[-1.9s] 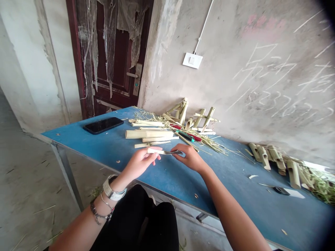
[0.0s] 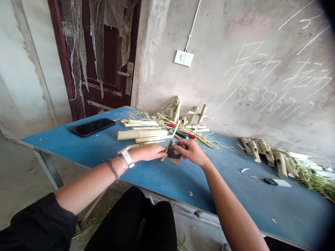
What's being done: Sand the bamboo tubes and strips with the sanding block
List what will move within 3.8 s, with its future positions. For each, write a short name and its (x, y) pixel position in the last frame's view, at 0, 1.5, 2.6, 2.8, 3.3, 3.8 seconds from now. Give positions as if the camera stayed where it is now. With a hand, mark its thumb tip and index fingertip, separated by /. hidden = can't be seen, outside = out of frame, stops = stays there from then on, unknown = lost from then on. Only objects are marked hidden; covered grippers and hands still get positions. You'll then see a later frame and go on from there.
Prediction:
dark sanding block: (176, 151) (181, 142) (177, 148) (183, 140) (179, 145) (180, 145)
left hand: (168, 155)/(165, 158) (167, 155)/(162, 160) (167, 156)/(162, 161) (166, 156)/(162, 161) (166, 147)/(162, 151) (166, 146)/(164, 147)
right hand: (174, 146)/(177, 149) (177, 145)/(181, 150) (176, 151)/(178, 156) (179, 142)/(182, 149) (179, 149)/(179, 151) (176, 145)/(174, 143)

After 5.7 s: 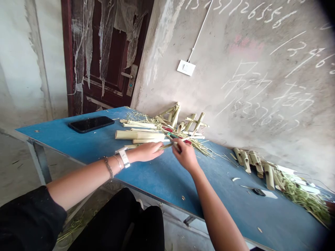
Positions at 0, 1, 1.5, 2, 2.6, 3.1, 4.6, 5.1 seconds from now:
thin bamboo strip: (171, 144) (172, 143) (172, 143) (170, 143) (170, 143) (168, 144) (175, 144) (177, 146)
dark sanding block: (176, 146) (192, 139) (191, 139) (189, 138) (183, 142) (180, 141) (169, 149) (170, 149)
right hand: (175, 147)/(172, 142) (188, 140)/(187, 140) (188, 141)/(188, 144) (187, 141)/(186, 142) (180, 144)/(179, 143) (178, 145)/(177, 144) (169, 151)/(171, 153) (169, 151)/(171, 153)

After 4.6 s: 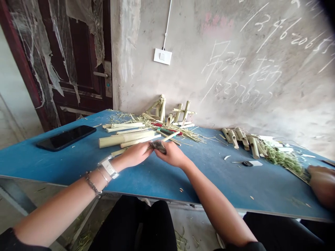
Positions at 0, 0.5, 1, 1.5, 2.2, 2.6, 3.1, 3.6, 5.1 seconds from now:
thin bamboo strip: (165, 139) (165, 141) (162, 142) (149, 151) (152, 153) stops
dark sanding block: (159, 146) (160, 147) (161, 145) (179, 135) (172, 140) (176, 136) (179, 135) (177, 137) (158, 148)
thick bamboo tube: (127, 138) (127, 138) (127, 138) (127, 138) (129, 137) (136, 126) (135, 120) (141, 124) (164, 131)
left hand: (154, 148)/(155, 149) (154, 149)/(154, 152) (153, 152)/(154, 152) (150, 151)/(145, 158) (126, 141)/(125, 137) (136, 123)/(135, 131) (142, 122)/(142, 121) (148, 133)/(149, 129) (152, 153)/(159, 143)
right hand: (159, 149)/(161, 150) (159, 148)/(161, 150) (160, 147)/(159, 146) (176, 138)/(180, 140) (169, 143)/(172, 146) (174, 138)/(175, 141) (175, 136)/(178, 141) (174, 138)/(177, 143) (156, 148)/(150, 145)

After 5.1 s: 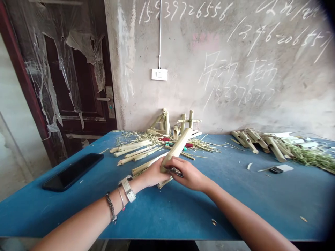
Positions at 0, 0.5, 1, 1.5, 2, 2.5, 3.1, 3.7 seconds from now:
thick bamboo tube: (177, 149) (178, 151) (180, 151) (184, 152) (184, 153) (182, 152) (177, 149) (174, 147)
left hand: (169, 177)/(173, 162) (168, 177)/(174, 162) (168, 176)/(173, 159) (170, 177)/(176, 162) (171, 178)/(176, 162) (171, 175)/(173, 160) (170, 155)/(171, 165) (168, 155)/(171, 160)
right hand: (173, 171)/(166, 169) (174, 171)/(169, 169) (176, 170)/(173, 169) (176, 168)/(176, 169) (174, 172)/(172, 173) (174, 171)/(171, 170) (177, 169)/(172, 167) (176, 165)/(168, 160)

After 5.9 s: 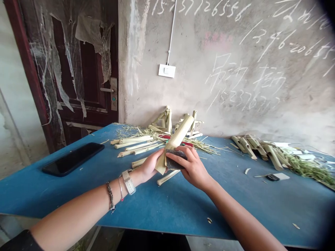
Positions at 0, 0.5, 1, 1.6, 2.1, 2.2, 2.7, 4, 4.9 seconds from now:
dark sanding block: (175, 160) (183, 151) (180, 149) (182, 138) (171, 147) (190, 133) (165, 157) (206, 135) (197, 145)
thick bamboo tube: hidden (174, 145) (179, 148) (176, 145) (180, 143) (180, 144) (184, 145) (182, 142) (169, 136)
right hand: (181, 160)/(167, 154) (186, 149)/(180, 152) (183, 158)/(172, 152) (184, 156)/(174, 143) (183, 158)/(173, 144) (186, 154)/(180, 137) (184, 158)/(170, 148) (210, 142)/(208, 130) (200, 148)/(189, 140)

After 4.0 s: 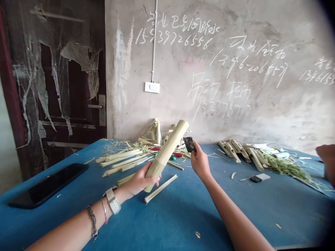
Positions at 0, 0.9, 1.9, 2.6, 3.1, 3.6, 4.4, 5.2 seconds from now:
dark sanding block: (189, 144) (182, 155) (191, 138) (176, 128) (145, 123) (126, 124) (123, 118) (131, 124)
thick bamboo tube: (166, 153) (154, 149) (174, 161) (157, 162) (142, 162) (132, 169) (130, 166) (133, 173)
left hand: (160, 177)/(161, 166) (157, 172)/(154, 165) (159, 183)/(159, 167) (155, 171)/(158, 175) (150, 164)/(151, 160) (141, 142)/(140, 140) (138, 138)/(136, 138) (145, 143)/(143, 142)
right hand: (193, 151)/(191, 139) (185, 158)/(175, 151) (192, 146)/(189, 144) (170, 131)/(171, 131) (142, 125)/(136, 123) (121, 128)/(118, 126) (129, 120)/(118, 111) (123, 124)/(129, 131)

